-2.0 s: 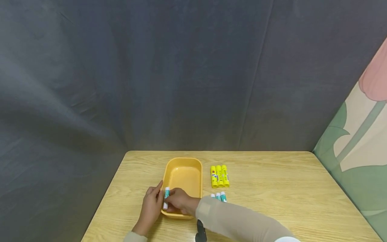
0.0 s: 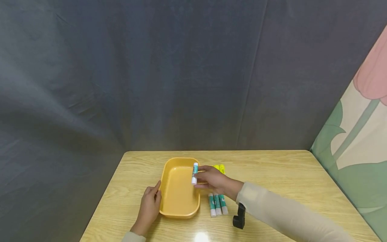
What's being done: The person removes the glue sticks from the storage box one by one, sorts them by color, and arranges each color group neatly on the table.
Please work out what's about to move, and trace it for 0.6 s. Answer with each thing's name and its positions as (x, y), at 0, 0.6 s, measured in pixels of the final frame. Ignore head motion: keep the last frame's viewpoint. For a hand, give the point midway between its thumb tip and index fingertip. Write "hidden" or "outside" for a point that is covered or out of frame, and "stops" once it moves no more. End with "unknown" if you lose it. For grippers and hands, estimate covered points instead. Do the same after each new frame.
teal and white glue stick: (195, 173) (219, 179)
right hand: (200, 172) (225, 176)

